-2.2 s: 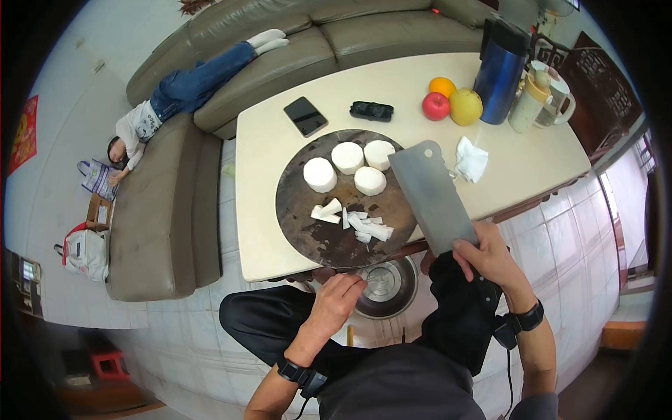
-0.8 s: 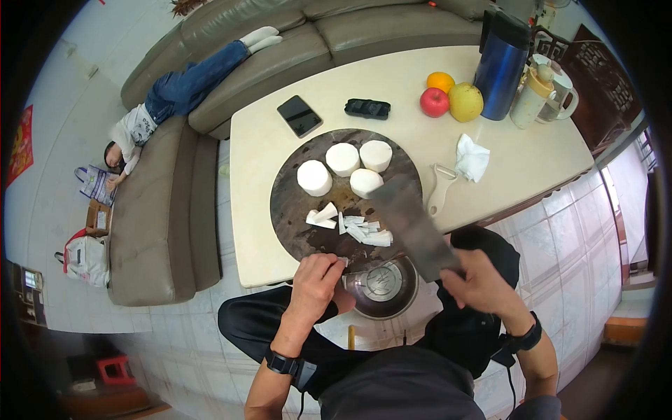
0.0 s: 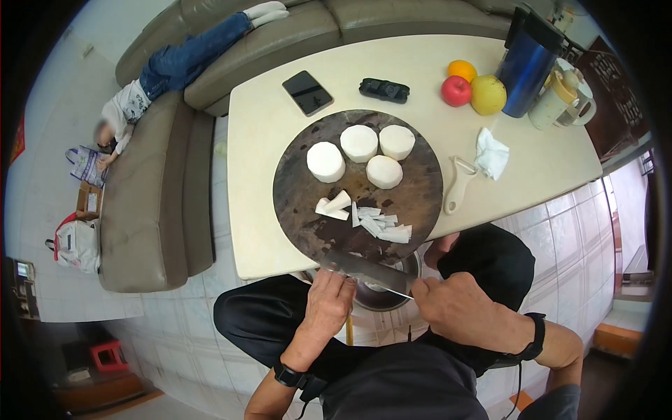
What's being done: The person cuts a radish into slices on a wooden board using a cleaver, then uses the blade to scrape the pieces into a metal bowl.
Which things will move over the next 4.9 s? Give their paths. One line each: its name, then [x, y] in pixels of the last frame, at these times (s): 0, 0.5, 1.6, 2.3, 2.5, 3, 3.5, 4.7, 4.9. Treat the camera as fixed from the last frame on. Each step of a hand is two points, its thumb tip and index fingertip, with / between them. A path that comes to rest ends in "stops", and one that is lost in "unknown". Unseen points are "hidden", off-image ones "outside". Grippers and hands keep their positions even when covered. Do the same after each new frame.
steel cleaver with black handle: [370, 274] [363, 269] [355, 269] [359, 270] [353, 266] [360, 272] [360, 271] [413, 261] [417, 271]
right hand: [434, 306]/[431, 296] [419, 303]/[418, 293] [408, 307]/[406, 296] [414, 306]/[410, 296] [406, 304]/[405, 294] [413, 310]/[411, 299] [412, 305]/[413, 297] [439, 305]/[438, 310] [441, 315]/[439, 319]

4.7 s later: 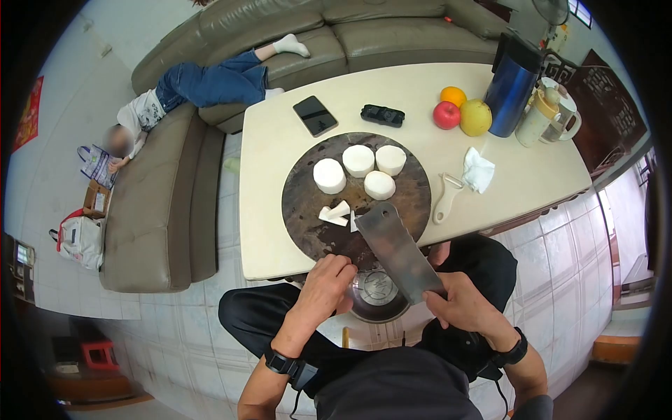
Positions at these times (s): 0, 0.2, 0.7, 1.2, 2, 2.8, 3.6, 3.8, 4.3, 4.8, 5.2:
steel cleaver with black handle: [402, 257] [406, 266] [395, 286] [453, 246] [454, 250] [452, 251] [411, 254] [372, 259] [360, 265] [339, 251] [348, 257]
left hand: [345, 290]/[354, 270] [353, 288]/[354, 274] [351, 280]/[366, 269] [366, 297]/[376, 289] [370, 294]/[378, 283] [369, 240]/[373, 222] [339, 275]/[353, 257] [343, 284]/[352, 259] [345, 285]/[346, 269] stops
right hand: [426, 296]/[426, 302] [429, 305]/[427, 310] [420, 321]/[428, 333] [467, 288]/[470, 297] [474, 290]/[477, 300] [472, 290]/[475, 299] [438, 291]/[444, 292] [417, 293]/[417, 286] [410, 301]/[408, 292] [378, 288]/[380, 278] [394, 294]/[394, 284]

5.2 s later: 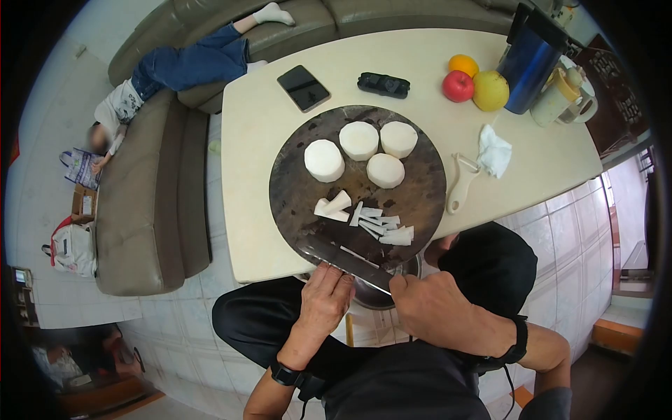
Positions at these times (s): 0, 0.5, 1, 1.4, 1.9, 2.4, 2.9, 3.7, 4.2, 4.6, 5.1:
steel cleaver with black handle: [352, 264] [335, 260] [346, 262] [341, 255] [343, 263] [349, 266] [344, 253] [346, 248] [369, 256] [448, 214] [463, 203]
thin white radish slice: hidden hidden hidden hidden hidden hidden [349, 259] [348, 260] [349, 278] [357, 274] [366, 269]
left hand: [347, 287]/[351, 271] [348, 287]/[350, 272] [346, 290]/[351, 270] [346, 288]/[350, 267] [343, 287]/[349, 269] [344, 286]/[349, 265] [344, 286]/[349, 265] [341, 279]/[341, 262] [334, 263]/[342, 248] [351, 267]/[351, 245] [356, 291]/[369, 276]
right hand: [407, 305]/[408, 294] [388, 295]/[388, 284] [400, 303]/[402, 292] [390, 294]/[392, 285] [395, 299]/[396, 290] [403, 300]/[406, 292] [393, 290]/[394, 280] [391, 287]/[397, 281] [403, 299]/[416, 310] [472, 264]/[473, 270] [483, 249]/[486, 260]

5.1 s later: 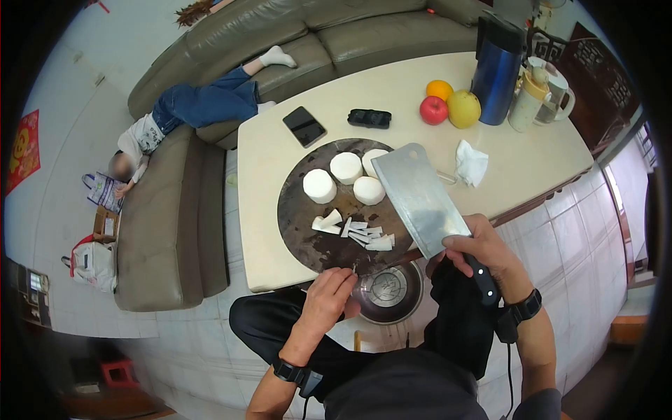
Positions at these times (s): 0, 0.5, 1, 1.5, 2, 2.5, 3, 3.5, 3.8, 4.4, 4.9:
steel cleaver with black handle: [423, 205] [434, 203] [440, 203] [443, 202] [446, 201] [447, 200] [451, 200] [454, 200] [452, 200] stops
left hand: [347, 291]/[356, 276] [375, 302]/[377, 294] [378, 299]/[380, 292] [376, 294]/[382, 286] [379, 295]/[380, 283] [380, 297]/[382, 285] [380, 297]/[382, 288] [377, 256]/[377, 240] [378, 255]/[378, 245] [357, 257]/[367, 238] [345, 256]/[349, 243]
right hand: [446, 242]/[451, 252] [456, 240]/[461, 251] [461, 240]/[466, 251] unknown

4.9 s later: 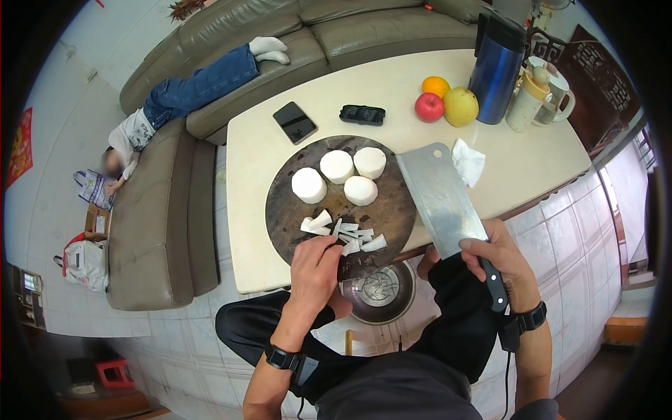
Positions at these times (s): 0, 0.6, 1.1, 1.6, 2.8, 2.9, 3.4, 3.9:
steel cleaver with black handle: [444, 205] [352, 278] [344, 287] [324, 274] [340, 284] [331, 279] [335, 282] [332, 275]
thin white radish slice: [340, 243] [336, 273] hidden hidden hidden hidden hidden [338, 279]
left hand: [335, 260]/[339, 246] [335, 300]/[337, 278] [337, 300]/[337, 287] [335, 300]/[336, 290] [335, 302]/[336, 287] [335, 303]/[335, 288] [333, 302]/[335, 284] [332, 300]/[335, 281]
right hand: [463, 245]/[463, 253] [401, 308]/[401, 299] [401, 319]/[396, 307] [380, 310]/[375, 295] [387, 319]/[385, 308] [378, 314]/[378, 304] [383, 318]/[382, 308] [376, 308]/[378, 299]

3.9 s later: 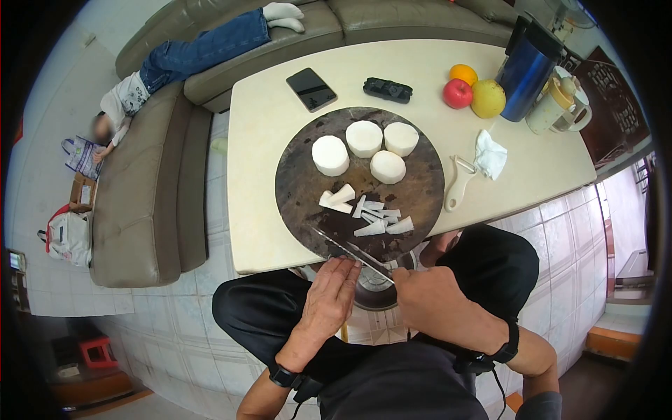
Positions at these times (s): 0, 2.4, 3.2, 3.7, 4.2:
steel cleaver with black handle: [357, 258] hidden [487, 204] [506, 194] [499, 196]

